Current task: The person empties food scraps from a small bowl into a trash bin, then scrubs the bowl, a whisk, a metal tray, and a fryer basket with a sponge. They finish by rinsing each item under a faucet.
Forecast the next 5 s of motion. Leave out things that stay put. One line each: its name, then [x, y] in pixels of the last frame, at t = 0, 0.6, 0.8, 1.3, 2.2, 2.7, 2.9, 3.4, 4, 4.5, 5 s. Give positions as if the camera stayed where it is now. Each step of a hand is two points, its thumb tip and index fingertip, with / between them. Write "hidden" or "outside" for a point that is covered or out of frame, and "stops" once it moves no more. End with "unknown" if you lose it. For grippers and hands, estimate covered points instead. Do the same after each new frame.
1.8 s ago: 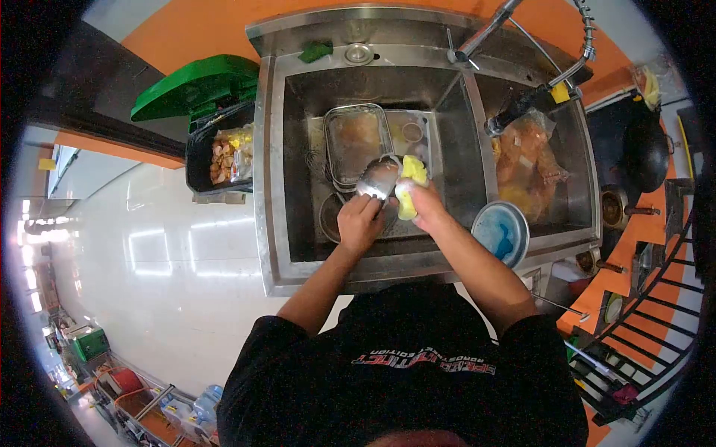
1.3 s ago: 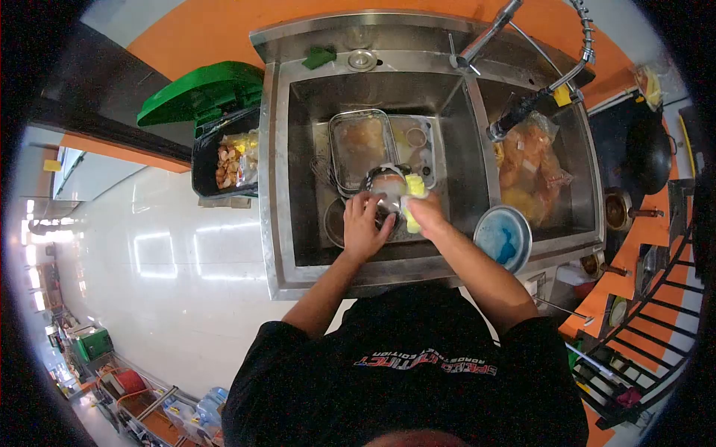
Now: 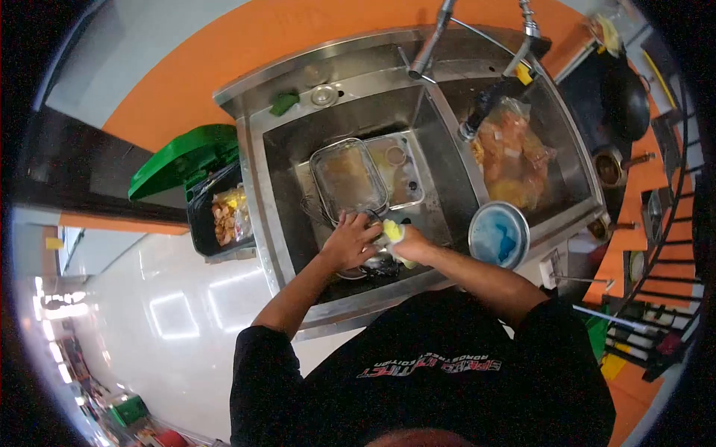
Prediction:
yellow sponge: [396, 237] [411, 230] [422, 213] [410, 234] [484, 233] [390, 224] [365, 236] [364, 222] [362, 202] [373, 184] [367, 155]
small steel bowl: [380, 248] [395, 236] [399, 217] [412, 240] [418, 230] stops
steel mixing bowl: [349, 255] [359, 253] [361, 252] [355, 258] [384, 224] [392, 223] [371, 227] [361, 234] [339, 218] [349, 200] [354, 189]
left hand: [374, 246]/[381, 223] [367, 261]/[372, 252] [355, 270]/[356, 265] [344, 290]/[350, 283] [365, 259]/[370, 256] [366, 259]/[372, 253] [357, 253]/[360, 245] [354, 250]/[353, 244] [330, 246]/[327, 242] [335, 223]/[328, 210] [352, 223]/[335, 209]
right hand: [391, 244]/[388, 238] [405, 239]/[403, 232] [414, 222]/[414, 214] [420, 237]/[419, 230] [487, 244]/[491, 223] [402, 231]/[400, 208] [371, 233]/[372, 218] [361, 247]/[366, 240] [375, 214]/[368, 201] [388, 192]/[377, 180] [369, 174]/[353, 163]

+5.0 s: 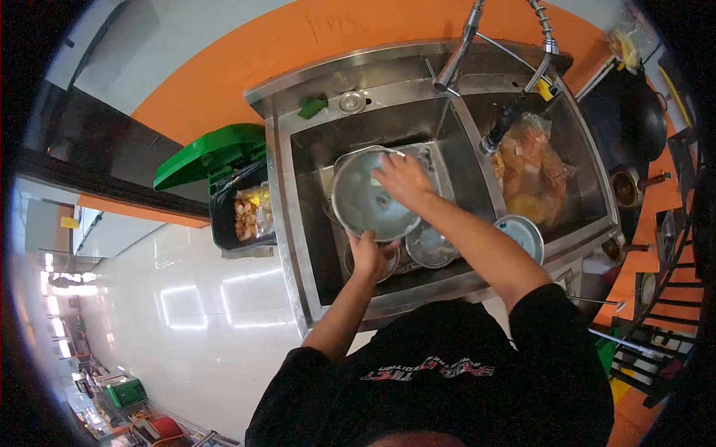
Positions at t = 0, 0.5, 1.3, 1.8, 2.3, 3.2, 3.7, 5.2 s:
yellow sponge: [392, 162] [391, 166] [447, 197] [496, 232] [533, 247] [367, 141] [387, 175] [453, 169]
steel mixing bowl: [377, 194] [374, 217] [406, 206] [435, 234] stops
wire whisk: [342, 216] [342, 216] [342, 216] [342, 216] [349, 222] [354, 207] [384, 190] [410, 224]
left hand: [373, 227]/[357, 213] [373, 235]/[373, 227] [385, 223]/[379, 216] [391, 240]/[386, 242] [370, 240]/[369, 243] [380, 266]/[377, 253] [375, 232]/[380, 250] [404, 246]/[399, 235]
right hand: [392, 180]/[377, 169] [390, 166]/[375, 170] [434, 200]/[445, 189] [487, 228]/[491, 218] [525, 239]/[527, 233] [363, 139]/[355, 143] [383, 174]/[381, 167] [462, 135]/[461, 138]

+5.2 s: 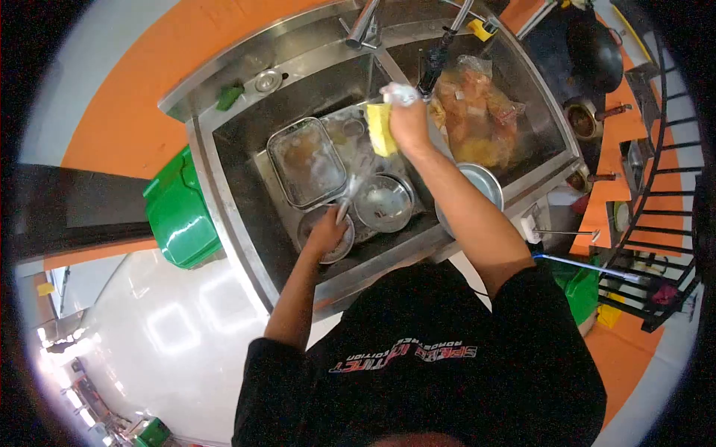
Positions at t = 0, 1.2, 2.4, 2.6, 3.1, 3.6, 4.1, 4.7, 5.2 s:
yellow sponge: [381, 127] [463, 187] [320, 202] [287, 206] [290, 189] [304, 182] [316, 185] [362, 164] [410, 165]
steel mixing bowl: [326, 234] [326, 234] [311, 188] [314, 194] [330, 194] [293, 194] [275, 201] [350, 201] [378, 204]
wire whisk: [349, 196] [375, 204] stops
left hand: [349, 219]/[342, 209] [307, 239]/[299, 233] [284, 217]/[284, 221] [287, 222]/[285, 228] [305, 225]/[302, 226] [285, 226]/[276, 219] [301, 207]/[293, 196] [317, 204]/[313, 196] [363, 213]/[352, 201]
right hand: [386, 89]/[386, 92] [460, 168]/[462, 154] [335, 201]/[329, 183] [307, 214]/[307, 208] [306, 204]/[303, 196] [314, 194]/[316, 177] [301, 197]/[288, 193] [364, 172]/[367, 159] [400, 172]/[410, 159]

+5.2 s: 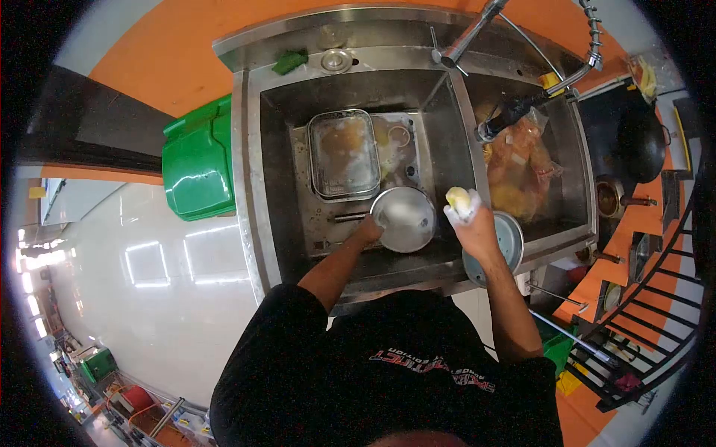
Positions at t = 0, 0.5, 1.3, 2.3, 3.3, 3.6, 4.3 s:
yellow sponge: [460, 202] [478, 212] [508, 243] [333, 196] [385, 156] [388, 155] [363, 123]
steel mixing bowl: [403, 219] [384, 224] [349, 234] stops
rectangular wire mesh basket: [343, 154] [343, 154] [357, 153] [381, 207] [372, 216] [381, 200] [339, 247]
left hand: [385, 223]/[377, 207] [364, 218]/[354, 215] [329, 177]/[326, 178] [324, 204]/[317, 181] [337, 158]/[324, 137] [339, 152]/[334, 142] [303, 172]/[311, 184]
right hand: [449, 206]/[460, 195] [465, 217]/[476, 206] [498, 249]/[507, 233] [345, 198]/[336, 179] [384, 145]/[382, 139] [389, 153]/[382, 146] [371, 129]/[378, 111]

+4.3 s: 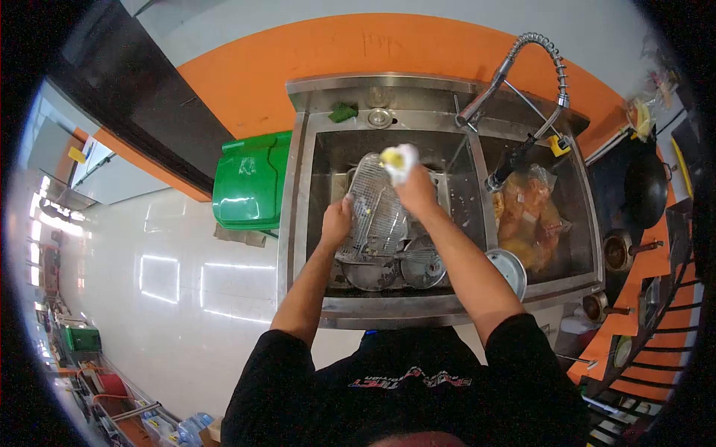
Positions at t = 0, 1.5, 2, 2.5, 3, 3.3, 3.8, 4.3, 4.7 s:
yellow sponge: [396, 160] [380, 190] [400, 205] [364, 188] [397, 175] [390, 173] [418, 124] [404, 198] [382, 236]
rectangular wire mesh basket: [373, 210] [350, 175] [345, 176] [371, 194] [367, 190] [376, 189] [382, 198] [359, 191] [372, 212]
left hand: [346, 193]/[349, 206] [326, 179]/[336, 184] [319, 182]/[333, 187] [338, 191]/[349, 200] [333, 187]/[347, 199] [337, 184]/[346, 201] [347, 197]/[343, 217] [322, 193]/[330, 189] [307, 180]/[333, 183]
right hand: [401, 164]/[407, 152] [385, 198]/[389, 193] [399, 208]/[402, 203] [371, 189]/[381, 182] [392, 178]/[403, 168] [393, 166]/[400, 161] [422, 137]/[417, 118] [416, 183]/[401, 176] [384, 258]/[383, 245]

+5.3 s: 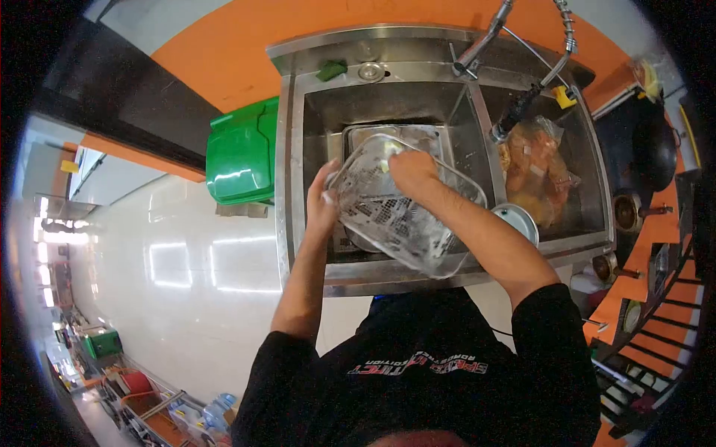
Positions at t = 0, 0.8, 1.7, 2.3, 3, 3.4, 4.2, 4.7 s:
yellow sponge: [393, 153] [482, 184] [503, 205] [501, 221] [500, 233] [403, 170] [390, 162] [366, 160]
rectangular wire mesh basket: [405, 206] [380, 194] [398, 216] [391, 224] stops
rectangular metal tray: [371, 143] [371, 143] [371, 143] [377, 152] [367, 130] [377, 130] [357, 142] [369, 141]
left hand: [339, 189]/[336, 160] [334, 203]/[336, 186] [350, 222]/[359, 219] [352, 175]/[350, 171] [345, 142]/[344, 135] [350, 162]/[349, 146] [343, 190]/[340, 169] [361, 190]/[355, 171]
right hand: [401, 168]/[401, 166] [481, 194]/[482, 181] [506, 215]/[511, 201] [503, 231]/[510, 217] [497, 238]/[505, 226] [409, 181]/[409, 167] [399, 167]/[395, 156] [375, 174]/[354, 153]

